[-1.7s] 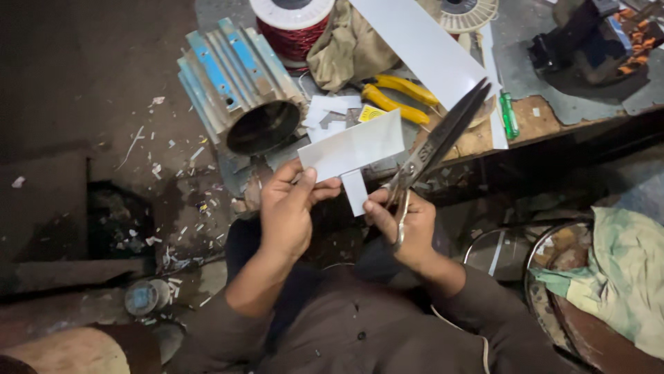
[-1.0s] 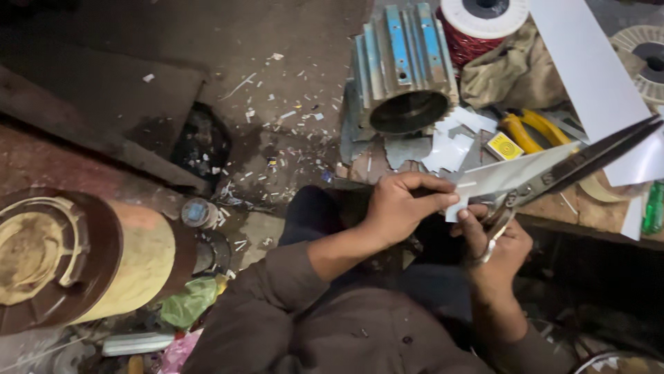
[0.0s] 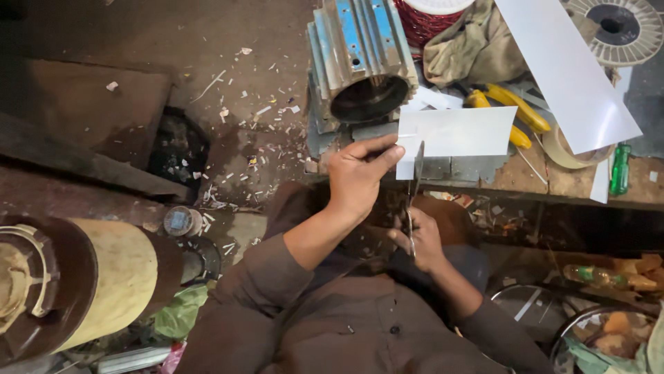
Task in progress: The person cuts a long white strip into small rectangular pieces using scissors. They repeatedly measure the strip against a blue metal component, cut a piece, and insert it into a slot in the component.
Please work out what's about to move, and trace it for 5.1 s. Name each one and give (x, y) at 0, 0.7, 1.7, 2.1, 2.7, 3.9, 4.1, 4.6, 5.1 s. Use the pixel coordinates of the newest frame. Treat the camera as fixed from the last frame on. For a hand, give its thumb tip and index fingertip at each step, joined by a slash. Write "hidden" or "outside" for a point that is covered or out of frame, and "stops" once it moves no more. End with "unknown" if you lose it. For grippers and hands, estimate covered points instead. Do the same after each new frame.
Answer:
large metal scissors: (413, 195) (416, 187) (412, 188) (424, 173) (426, 168) (490, 200) (495, 196) (537, 158) (516, 156)
white insulation strip: (458, 132) (464, 136) (462, 150) (472, 144) (475, 138) (497, 131) (485, 113) (471, 140) (465, 138)
small white rectangular template piece: (407, 158) (412, 158) (412, 151) (422, 149) (418, 150) (429, 223) (432, 216) (442, 172) (421, 164)
left hand: (400, 153)/(397, 139) (406, 152)/(402, 138) (409, 139)/(407, 129) (418, 136)/(415, 125) (416, 138)/(410, 119) (476, 118)/(478, 105) (476, 98)/(473, 84) (417, 154)/(416, 148) (412, 158)/(414, 150)
right hand: (387, 231)/(402, 230) (383, 219)/(398, 228) (379, 221)/(394, 230) (388, 210)/(403, 220) (396, 206)/(408, 218) (433, 235)/(437, 233) (435, 227)/(439, 225) (448, 187)/(452, 184) (434, 192)/(441, 191)

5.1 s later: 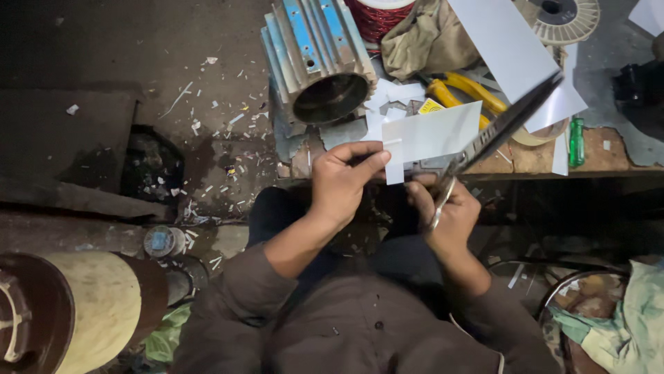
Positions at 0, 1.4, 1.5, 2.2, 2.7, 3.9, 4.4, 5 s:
large metal scissors: (482, 145) (403, 188) (403, 189) (402, 183) (401, 174) (430, 190) (423, 202) (454, 178)
white insulation strip: (433, 133) (437, 137) (436, 141) (426, 146) (426, 142) (421, 131) (413, 120) (408, 160)
small white rectangular template piece: (393, 162) (395, 158) (393, 156) (388, 157) (390, 151) (393, 211) (386, 222) (401, 188)
left hand: (384, 157)/(385, 149) (388, 149)/(385, 140) (387, 147)/(383, 138) (384, 147)/(381, 135) (385, 139)/(380, 128) (394, 140)/(416, 97) (396, 122)/(394, 112) (375, 188)/(375, 181)
right hand: (410, 188)/(416, 186) (371, 223)/(385, 228) (370, 225)/(385, 231) (372, 221)/(387, 231) (372, 218)/(385, 225) (400, 228)/(405, 225) (392, 237)/(398, 234) (408, 205)/(410, 203)

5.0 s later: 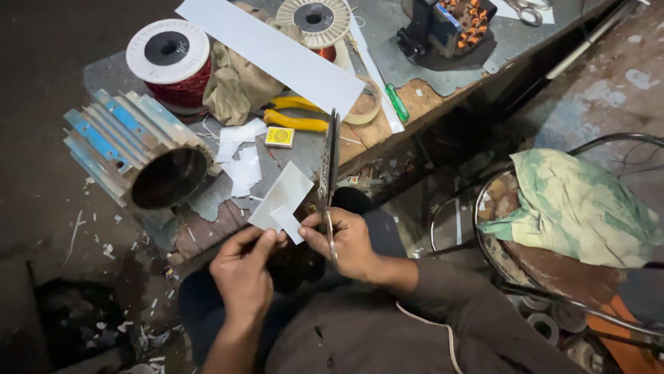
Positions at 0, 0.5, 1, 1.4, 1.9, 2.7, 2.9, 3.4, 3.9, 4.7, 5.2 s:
large metal scissors: (326, 187) (311, 207) (322, 249) (308, 238) (299, 230) (296, 219) (297, 218) (289, 212) (289, 212) (308, 159) (336, 185)
white insulation strip: (281, 195) (271, 208) (253, 186) (246, 174) (252, 180) (254, 181) (255, 182) (250, 189) (237, 178) (237, 178) (266, 151)
small white rectangular template piece: (288, 223) (267, 241) (249, 221) (243, 207) (248, 211) (248, 209) (247, 208) (236, 207) (237, 205) (284, 212) (315, 231)
left hand: (269, 236)/(267, 230) (259, 246)/(252, 245) (238, 227)/(229, 226) (235, 210)/(229, 204) (239, 211)/(229, 203) (241, 210)/(230, 202) (239, 208)/(230, 199) (231, 207)/(219, 195) (230, 205)/(217, 194) (253, 212)/(246, 207) (258, 166)/(231, 128)
right hand: (303, 234)/(305, 230) (296, 257)/(303, 245) (314, 284)/(325, 264) (313, 287)/(320, 263) (299, 277)/(312, 262) (292, 266)/(310, 261) (291, 267)/(310, 263) (287, 268)/(301, 259) (285, 259)/(301, 257) (292, 226)/(295, 226) (321, 243)/(325, 241)

